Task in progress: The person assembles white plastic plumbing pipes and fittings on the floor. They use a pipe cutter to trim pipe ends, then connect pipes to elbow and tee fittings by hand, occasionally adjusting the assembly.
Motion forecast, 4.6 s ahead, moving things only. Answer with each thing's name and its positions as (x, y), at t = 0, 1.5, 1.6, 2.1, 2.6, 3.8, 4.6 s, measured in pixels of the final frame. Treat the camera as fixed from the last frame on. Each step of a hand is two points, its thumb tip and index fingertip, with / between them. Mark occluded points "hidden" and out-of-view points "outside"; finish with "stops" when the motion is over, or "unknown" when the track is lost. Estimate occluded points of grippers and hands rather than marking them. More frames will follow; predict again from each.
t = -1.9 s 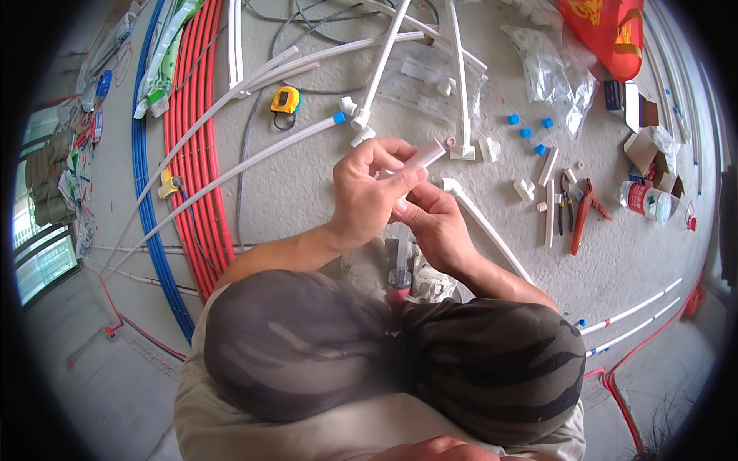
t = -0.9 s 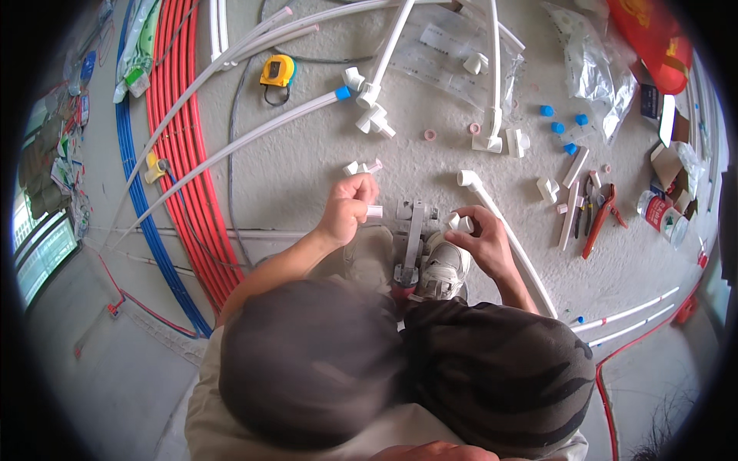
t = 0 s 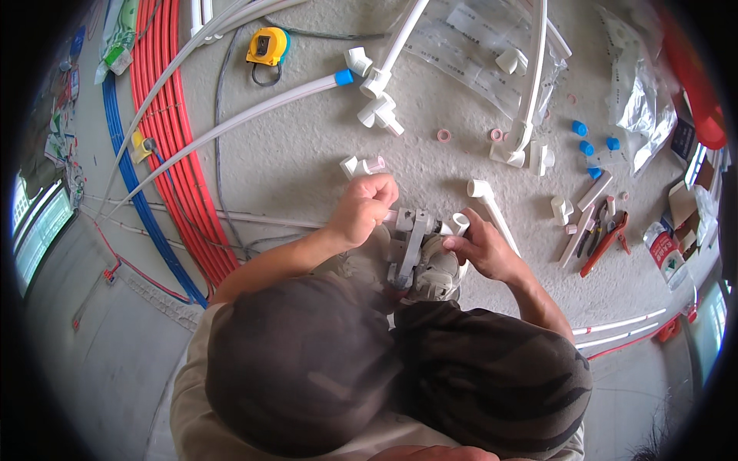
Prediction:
white plastic tee fitting: (454, 225) (451, 227) (451, 226) (448, 231) (449, 241) (450, 243) (449, 234)
left hand: (379, 213)/(373, 205) (390, 188)/(383, 205) (391, 185)/(381, 202) (388, 193)/(377, 207) (392, 204)/(382, 216) (399, 205)/(386, 218) (400, 199)/(388, 213)
right hand: (443, 239)/(454, 235) (445, 241)/(462, 249) (442, 240)/(459, 249) (437, 248)/(450, 250) (441, 258)/(449, 257) (438, 259)/(441, 253) (437, 250)/(447, 253)

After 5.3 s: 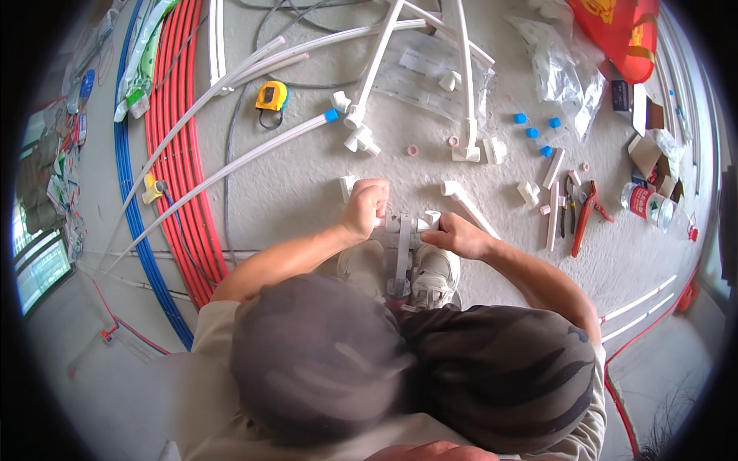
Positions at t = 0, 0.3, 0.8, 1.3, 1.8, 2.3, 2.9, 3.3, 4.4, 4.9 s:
short white pipe piece: hidden hidden hidden hidden (375, 225) (372, 224) (353, 216) (365, 221) (399, 232) (399, 233)
white plastic tee fitting: (429, 221) (432, 225) (432, 227) (431, 226) (432, 224) (431, 224) (439, 224) (443, 229) (438, 234) (437, 233)
left hand: (382, 192)/(374, 207) (382, 196)/(375, 209) (383, 200)/(377, 214) (382, 200)/(379, 213) (379, 226)/(378, 223) (376, 223)/(374, 224) (344, 216)/(341, 213) (356, 217)/(353, 210) (379, 230)/(371, 223) (381, 226)/(381, 225)
right hand: (423, 236)/(443, 247) (424, 240)/(442, 252) (424, 244)/(439, 253) (424, 240)/(435, 248) (426, 230)/(423, 222) (426, 229)/(425, 224) (437, 225)/(431, 228) (444, 221)/(439, 229) (440, 246)/(429, 228) (429, 247)/(428, 232)

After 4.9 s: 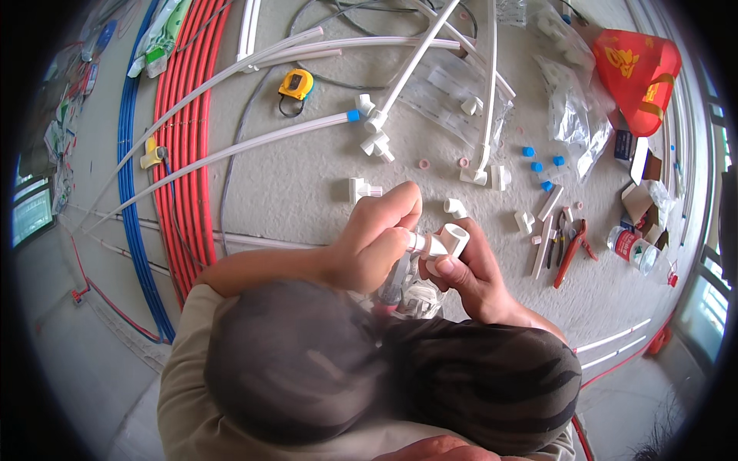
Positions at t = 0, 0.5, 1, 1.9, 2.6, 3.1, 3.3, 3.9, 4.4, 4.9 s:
short white pipe piece: (414, 241) (416, 242) (410, 250) (397, 266) (396, 291) (395, 289) (389, 289) (415, 184) (431, 234) (430, 245)
white plastic tee fitting: (446, 245) (443, 244) (445, 247) (441, 264) (436, 286) (433, 288) (428, 288) (438, 220) (437, 269) (438, 278)
left hand: (398, 232)/(398, 231) (399, 234)/(401, 232) (405, 242)/(403, 239) (407, 215)/(421, 204) (416, 262)/(422, 239) (411, 261)/(415, 237) (408, 256)/(410, 236) (438, 258)/(424, 136) (445, 273)/(455, 203) (444, 279)/(461, 218)
right hand: (439, 258)/(436, 244) (432, 259)/(434, 239) (432, 261)/(432, 240) (426, 287)/(430, 245) (413, 315)/(423, 271) (411, 310)/(421, 272) (410, 309)/(418, 272) (448, 234)/(427, 188) (435, 286)/(427, 249) (429, 293)/(426, 253)

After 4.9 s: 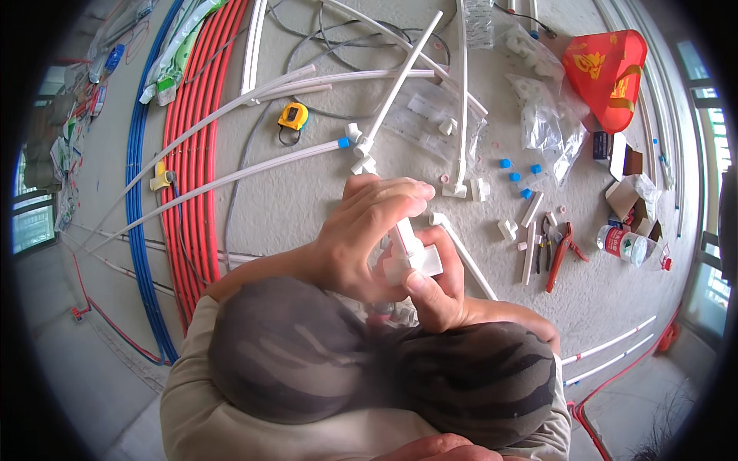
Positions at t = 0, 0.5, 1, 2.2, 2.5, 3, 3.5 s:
short white pipe piece: (404, 235) (404, 228) (422, 214) (453, 272) (442, 272) (424, 271) (439, 259)
white plastic tee fitting: (413, 264) (412, 256) (425, 245) (448, 291) (447, 305) (416, 256) (430, 226)
left hand: (420, 267)/(420, 203) (422, 272)/(419, 197) (428, 259)/(440, 194) (456, 300)/(489, 259) (452, 301)/(467, 283) (422, 291)/(462, 237) (421, 245)/(443, 219)
right hand: (407, 279)/(404, 247) (407, 263)/(407, 240) (418, 248)/(421, 233) (430, 305)/(442, 266) (432, 325)/(435, 290) (415, 282)/(419, 251) (446, 300)/(424, 193)

